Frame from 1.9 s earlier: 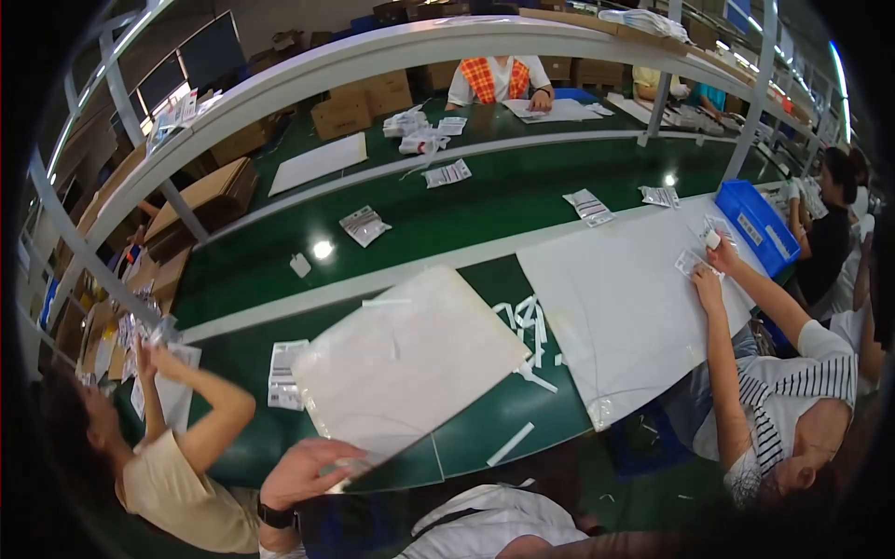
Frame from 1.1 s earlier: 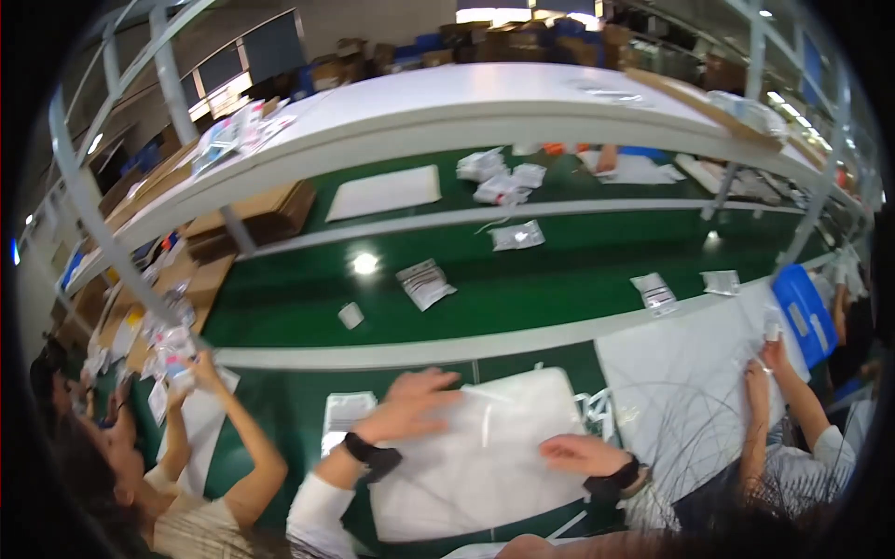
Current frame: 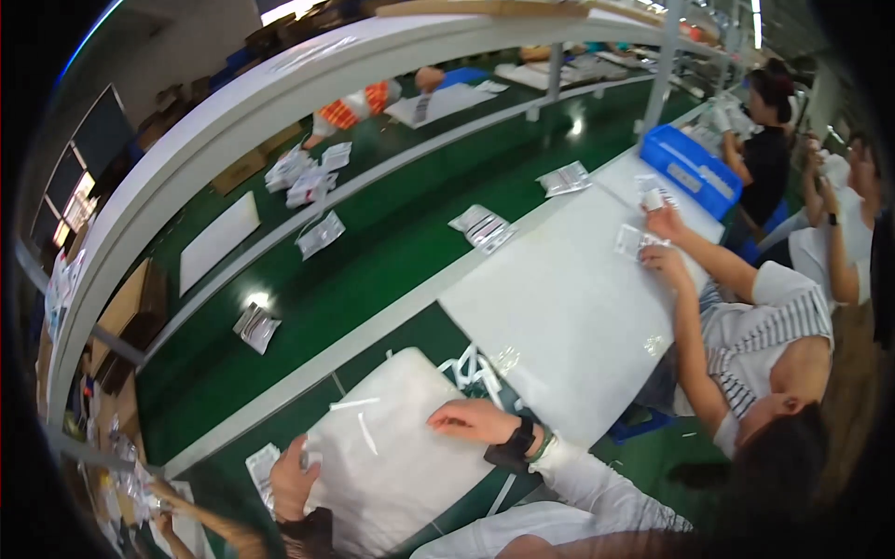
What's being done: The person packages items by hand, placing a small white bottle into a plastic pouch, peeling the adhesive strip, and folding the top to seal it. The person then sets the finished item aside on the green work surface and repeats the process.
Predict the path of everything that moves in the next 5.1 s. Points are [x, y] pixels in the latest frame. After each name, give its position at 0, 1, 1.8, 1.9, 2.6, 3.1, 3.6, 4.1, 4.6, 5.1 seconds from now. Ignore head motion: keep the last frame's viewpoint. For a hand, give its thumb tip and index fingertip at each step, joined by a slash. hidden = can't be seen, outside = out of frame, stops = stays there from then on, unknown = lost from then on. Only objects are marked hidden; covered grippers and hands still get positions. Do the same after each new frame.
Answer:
printed plastic pouch: [264, 472] [264, 472] [264, 472] [264, 472] [264, 472] [264, 472] [264, 472] [264, 472] [264, 472] [249, 484]
left hand: [319, 468]/[302, 439] [393, 474]/[384, 447] [387, 475]/[382, 448] [388, 475]/[382, 448] [388, 473]/[381, 447] [388, 475]/[381, 448] [383, 472]/[375, 447] [401, 466]/[392, 440] [311, 474]/[308, 461] [259, 501]/[247, 490]
right hand: [441, 432]/[432, 421] [518, 407]/[518, 401] [522, 443]/[526, 438] [526, 441]/[530, 434] [507, 432]/[503, 422] [492, 381]/[492, 370] [499, 417]/[488, 406] [466, 454]/[449, 441] [469, 441]/[455, 430] [459, 442]/[447, 434]

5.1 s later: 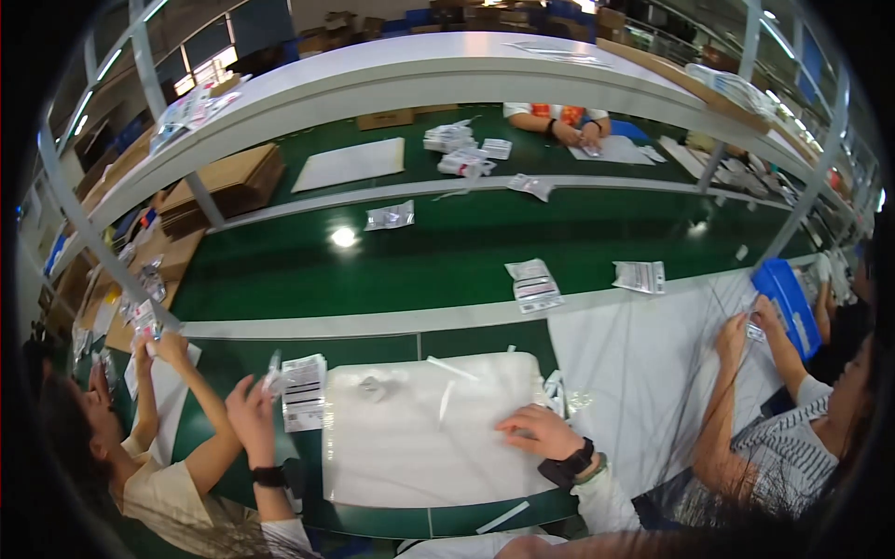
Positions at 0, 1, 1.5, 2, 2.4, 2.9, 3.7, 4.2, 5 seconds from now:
small white bottle: [373, 389] [373, 389] [373, 389] [373, 389] [373, 389] [374, 393] [515, 407] [485, 448] hidden
printed plastic pouch: [274, 377] [476, 420] [471, 423] [475, 424] [474, 423] [473, 450] [478, 421] [480, 404] [475, 407]
left hand: [268, 398]/[264, 382] [476, 450]/[477, 439] [440, 493]/[461, 479] [459, 436]/[470, 426] [467, 436]/[491, 420] [471, 434]/[479, 413] [468, 439]/[489, 418] [476, 434]/[488, 418] [484, 428]/[498, 410]
right hand: [507, 441]/[500, 429] [487, 422]/[470, 409] [489, 464]/[460, 411] [485, 460]/[462, 396] [496, 335]/[495, 310] [382, 414]/[372, 391] [515, 422]/[523, 403] [496, 462]/[487, 440] [486, 428]/[504, 402]

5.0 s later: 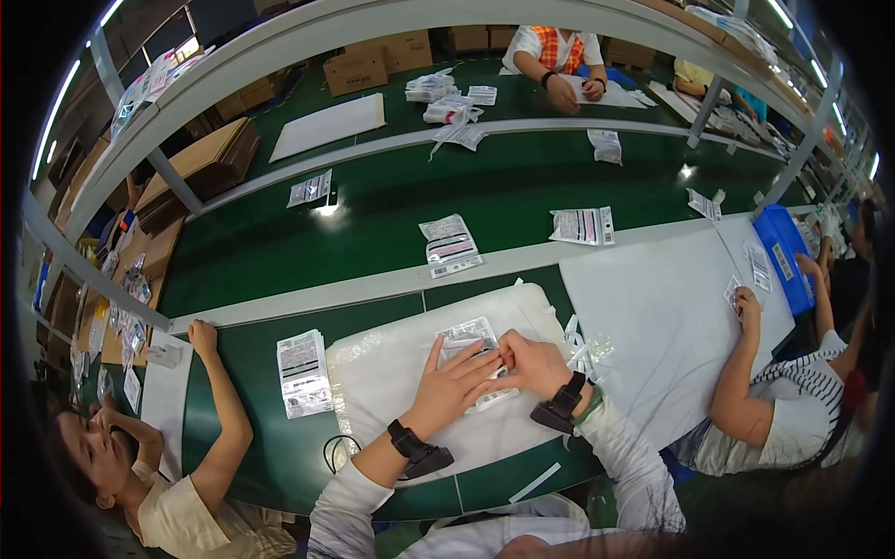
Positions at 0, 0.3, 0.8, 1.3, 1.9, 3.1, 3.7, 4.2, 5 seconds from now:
printed plastic pouch: [475, 361] [479, 361] [493, 369] [509, 363] [529, 369] [558, 357] [562, 356] [572, 359] [583, 356]
left hand: [487, 382]/[499, 362] [479, 380]/[496, 362] [473, 361]/[480, 348] [485, 381]/[492, 359] [495, 411]/[512, 383] [535, 426]/[541, 394] [538, 419]/[545, 394] [547, 415]/[555, 379] [565, 404]/[566, 368]
right hand: [490, 382]/[505, 352] [505, 375]/[509, 355] [498, 385]/[494, 369] [533, 375]/[516, 350] [562, 386]/[546, 365] [548, 405]/[553, 392] [579, 392]/[583, 383] [653, 320]/[648, 311] [615, 379]/[599, 347]

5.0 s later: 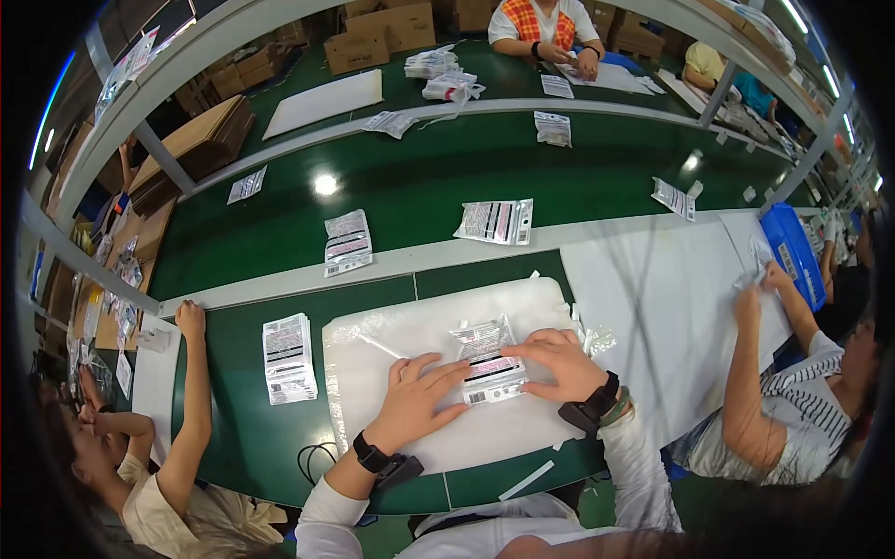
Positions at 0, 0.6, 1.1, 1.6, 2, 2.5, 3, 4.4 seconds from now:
printed plastic pouch: [489, 361] [501, 360] [506, 358] [518, 356] [527, 348] [550, 255] [596, 223] [596, 223]
printed plastic pouch: [288, 359] [288, 359] [288, 359] [288, 359] [288, 359] [288, 359] [288, 359] [558, 340]
left hand: [465, 407]/[469, 371] [481, 395]/[482, 370] [485, 387]/[491, 372] [477, 379]/[483, 371] [486, 371]/[488, 366] [500, 364]/[501, 360] [394, 353]/[391, 326] [565, 372]/[571, 354]
right hand: [526, 389]/[507, 354] [530, 380]/[521, 349] [538, 375]/[521, 358] [578, 349]/[559, 347] [561, 330]/[550, 304] [565, 272]/[563, 229] [552, 356]/[539, 334] [578, 325]/[578, 298]

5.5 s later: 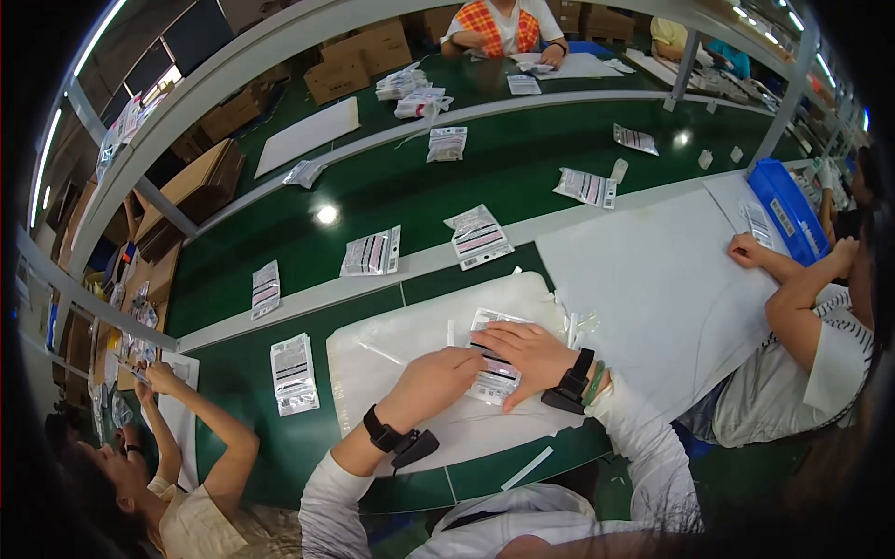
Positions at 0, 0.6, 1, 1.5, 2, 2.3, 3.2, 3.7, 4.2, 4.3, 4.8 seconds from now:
printed plastic pouch: [495, 358] [511, 354] [524, 352] [533, 345] [542, 337] [548, 338] [574, 315] [584, 312] [597, 308] [598, 308] [617, 303]
small white bottle: [618, 170] [618, 170] [618, 170] [618, 170] [612, 178] [599, 205] [576, 356] hidden hidden hidden hidden
left hand: [468, 386]/[481, 371] [494, 364]/[505, 352] [498, 364]/[511, 346] [500, 370]/[534, 337] [516, 372]/[549, 336] [522, 364]/[552, 333] [557, 348]/[567, 333] [565, 342]/[581, 322] [562, 316]/[565, 306] [560, 313]/[561, 302] [567, 345]/[572, 318]
right hand: [505, 410]/[476, 336] [510, 402]/[487, 324] [513, 398]/[494, 322] [588, 223]/[589, 185] [606, 183]/[612, 163] [605, 223]/[601, 193] [578, 378]/[585, 346] [577, 338]/[590, 314] [582, 338]/[579, 325] [583, 338]/[579, 325] [610, 331]/[601, 303]

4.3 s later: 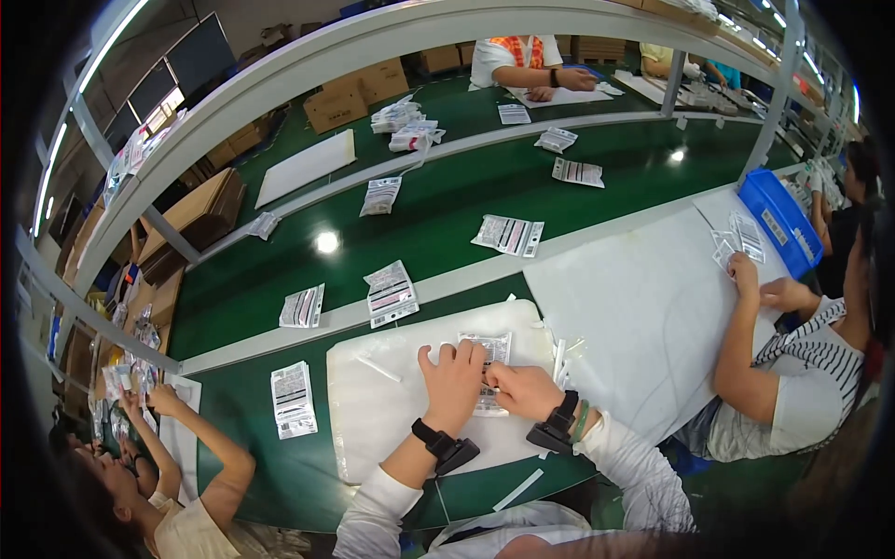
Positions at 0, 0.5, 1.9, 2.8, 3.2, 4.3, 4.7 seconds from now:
printed plastic pouch: [487, 372] [499, 369] [533, 360] [550, 357] [555, 354] [571, 348] [581, 343]
left hand: [476, 367]/[477, 356] [480, 398]/[486, 373] [501, 415]/[511, 389] [518, 405]/[531, 382] [525, 403]/[534, 371] [550, 373]/[549, 358] [558, 365]/[560, 349]
right hand: [499, 393]/[494, 380] [524, 389]/[514, 361] [518, 405]/[521, 397] [615, 309]/[618, 306] [608, 327]/[592, 315] [598, 360]/[593, 334] [607, 357]/[597, 341]

